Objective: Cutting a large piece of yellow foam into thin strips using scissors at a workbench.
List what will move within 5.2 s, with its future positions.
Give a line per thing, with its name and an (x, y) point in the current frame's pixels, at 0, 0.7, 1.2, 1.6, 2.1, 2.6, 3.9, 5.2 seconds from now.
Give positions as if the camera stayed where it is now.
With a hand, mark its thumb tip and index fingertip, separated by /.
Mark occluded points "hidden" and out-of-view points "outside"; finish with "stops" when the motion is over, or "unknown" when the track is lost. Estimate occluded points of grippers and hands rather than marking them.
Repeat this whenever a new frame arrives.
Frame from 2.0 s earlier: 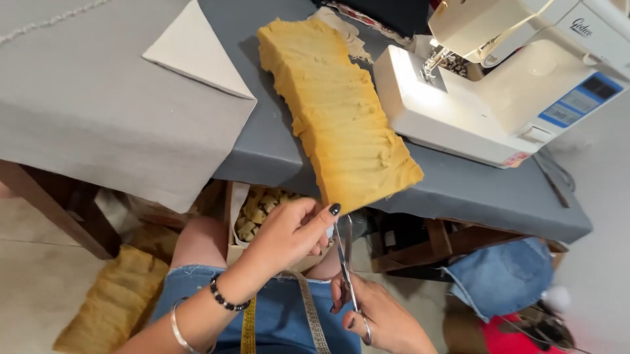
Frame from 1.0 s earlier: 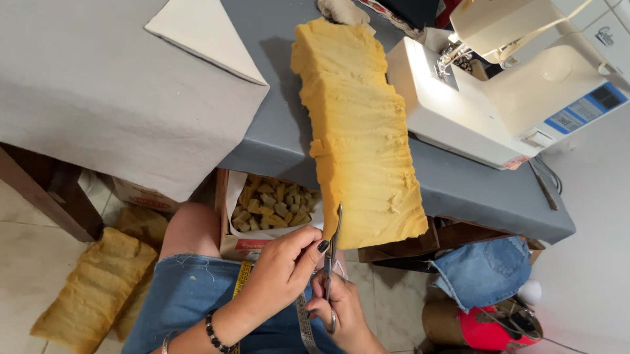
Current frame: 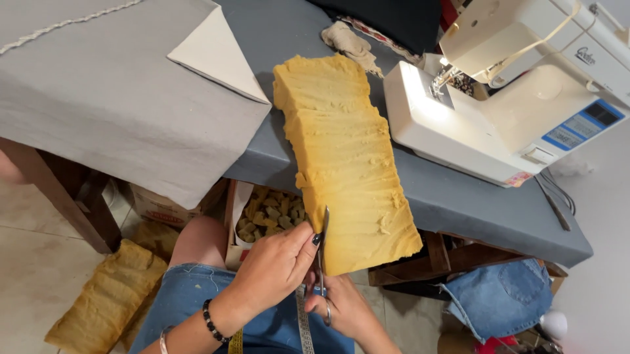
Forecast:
large yellow foam slab: (346, 165) (338, 162) (345, 162) (348, 169) (347, 158) (337, 149) (356, 160) (352, 169)
metal scissors: (322, 264) (313, 263) (343, 310) (343, 262) (336, 256) (319, 241) (329, 239) (331, 237)
thin yellow foam strip: hidden (303, 256) (297, 252) (321, 255) (320, 263) (307, 247) (311, 251) (302, 237)
left hand: (314, 241)/(305, 251) (309, 209)/(298, 213) (303, 203)/(302, 202) (319, 209)/(311, 220) (319, 219)/(310, 232) (312, 200)/(294, 211) (322, 193)/(304, 208) (316, 201)/(294, 211)
right hand: (311, 303)/(312, 293) (288, 295)/(309, 295) (338, 317)/(339, 346) (362, 295)/(354, 313) (343, 296)/(324, 282) (307, 277)/(311, 269) (313, 269)/(323, 280) (317, 264)/(318, 285)

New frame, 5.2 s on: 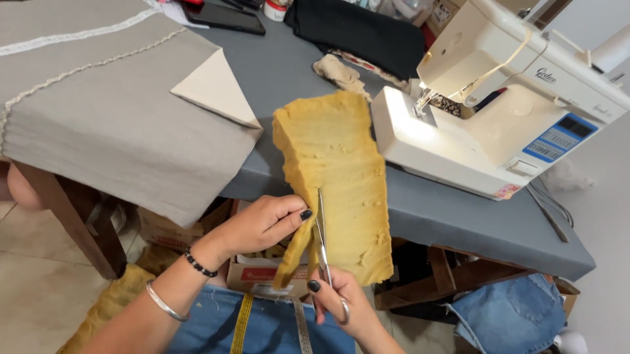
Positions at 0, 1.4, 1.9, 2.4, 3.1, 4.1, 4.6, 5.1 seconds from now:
large yellow foam slab: (340, 185) (358, 192) (351, 201) (364, 203) (363, 218) stops
metal scissors: (324, 252) (320, 253) (324, 260) (330, 255) (312, 287) (319, 263) (321, 266) (326, 267)
thin yellow foam strip: (294, 251) (294, 280) (276, 278) (284, 284) hidden hidden hidden hidden
left hand: (306, 216)/(286, 227) (316, 213)/(307, 224) (316, 219)/(306, 227) (322, 225)/(317, 235) (323, 235)/(307, 217) (316, 223)/(308, 235) (320, 233)/(315, 240) (324, 234)/(312, 244)
right hand: (311, 278)/(312, 299) (304, 276)/(315, 285) (311, 288)/(317, 294) (319, 282)/(320, 292) (296, 289)/(298, 301) (303, 283)/(306, 302) (315, 300)/(310, 296) (308, 284)/(309, 301)

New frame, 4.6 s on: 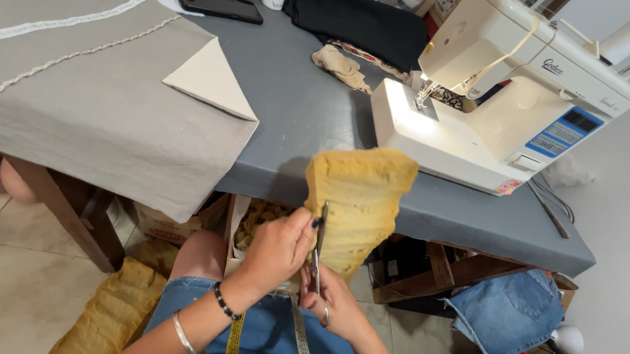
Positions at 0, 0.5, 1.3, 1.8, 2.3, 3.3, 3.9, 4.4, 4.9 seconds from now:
large yellow foam slab: (358, 208) (358, 208) (356, 225) (359, 222) (367, 218) (381, 217) (372, 232) (549, 128) (338, 133)
metal scissors: (316, 261) (321, 261) (309, 269) (315, 270) (322, 262) (323, 265) hidden hidden (350, 312)
thin yellow foam strip: hidden hidden hidden hidden hidden hidden hidden (298, 66) (272, 109)
left hand: (315, 227)/(310, 234) (319, 228)/(307, 238) (320, 213)/(304, 213) (317, 208)/(309, 221) (318, 215)/(310, 227) (327, 223)/(322, 224) (327, 218)/(316, 233) (422, 97)/(432, 92) (292, 159)/(290, 172)
right hand: (309, 295)/(306, 290) (303, 279)/(305, 295) (290, 300)/(302, 297) (320, 290)/(297, 296) (323, 294)/(303, 288) (317, 289)/(301, 251) unknown

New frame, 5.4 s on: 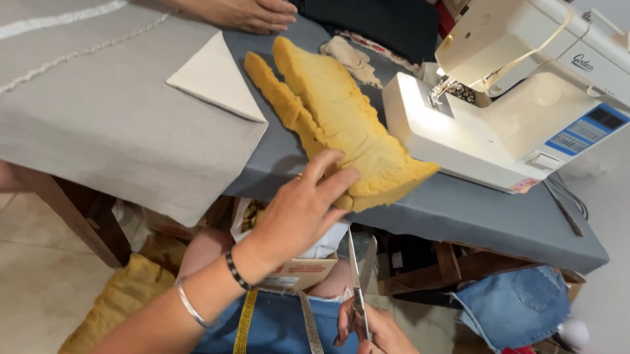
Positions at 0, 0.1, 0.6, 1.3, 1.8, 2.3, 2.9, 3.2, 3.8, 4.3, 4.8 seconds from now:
large yellow foam slab: (349, 130) (350, 127) (366, 130) (368, 138) (373, 129) (382, 140) (388, 141) (379, 143) (375, 136) stops
metal scissors: (358, 295) (357, 296) (347, 297) (343, 288) (345, 282) (344, 291) (337, 288) (341, 269) (338, 259) (329, 258) (331, 252)
thin yellow foam strip: (287, 106) (291, 102) (295, 101) (294, 104) (284, 113) (282, 125) (293, 117) (283, 129) (290, 114) (278, 114) (283, 111)
left hand: (345, 211)/(354, 176) (332, 203)/(351, 184) (322, 225)/(326, 221) (318, 230)/(316, 222) (346, 220)/(339, 196) (341, 234)/(338, 206) (330, 237)/(332, 211) (333, 240)/(335, 217) (336, 234)/(333, 223) (327, 216)/(320, 227) (324, 214)/(319, 227)
right hand: (363, 325)/(337, 329) (359, 324)/(336, 330) (347, 329)/(340, 338) (323, 320)/(335, 318) (332, 316)/(337, 317) (335, 325)/(331, 310) (333, 322)/(320, 304) (342, 310)/(322, 293) (321, 276)/(318, 288) (311, 277)/(318, 292) (317, 278)/(320, 282)

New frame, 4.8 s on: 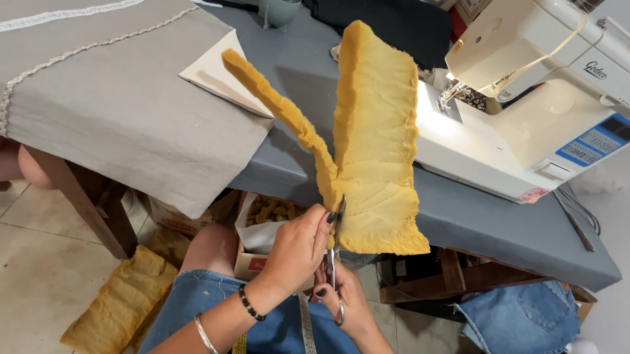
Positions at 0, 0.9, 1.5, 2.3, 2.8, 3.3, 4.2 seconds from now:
large yellow foam slab: (377, 143) (384, 149) (385, 157) (387, 142) (388, 144) (380, 144) (381, 141)
thin yellow foam strip: (290, 116) (279, 138) (298, 132) (284, 129) (277, 143) (283, 135) (255, 167)
right hand: (317, 283)/(321, 288) (318, 280)/(319, 281) (322, 281)/(312, 279) (313, 272)/(315, 288) (317, 283)/(320, 273) (320, 272)/(325, 291) (312, 274)/(329, 282)

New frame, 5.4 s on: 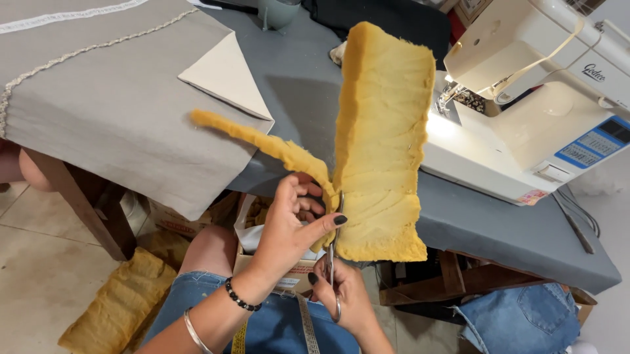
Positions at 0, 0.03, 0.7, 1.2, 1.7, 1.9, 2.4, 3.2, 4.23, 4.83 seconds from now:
large yellow foam slab: (384, 144) (383, 145) (380, 147) (377, 146) (359, 147) (349, 142) (345, 144) (327, 154) (358, 147) (358, 147)
metal scissors: (332, 256) (332, 256) (334, 259) (334, 261) (337, 262) (336, 256) (337, 250) (337, 239) (366, 263) (311, 252)
thin yellow foam strip: (274, 147) (270, 147) (300, 281) (285, 282) (309, 288) (303, 286) (295, 286) (259, 276) (225, 293) (188, 259)
left hand: (339, 216)/(315, 184) (340, 213)/(316, 183) (329, 241)/(337, 209) (319, 238)/(326, 213) (316, 236)/(324, 220) (308, 226)/(318, 215) (299, 226)/(322, 220) (303, 212)/(307, 210) (291, 254)/(292, 229) (273, 240)/(266, 246)
right hand: (312, 274)/(320, 284) (312, 274)/(320, 284) (312, 277)/(316, 286) (329, 293)/(327, 298) (332, 294)/(331, 286) (324, 285)/(329, 289) (342, 287)/(349, 283) (338, 284)/(362, 284) (358, 318)/(359, 288) (277, 268)/(291, 256)

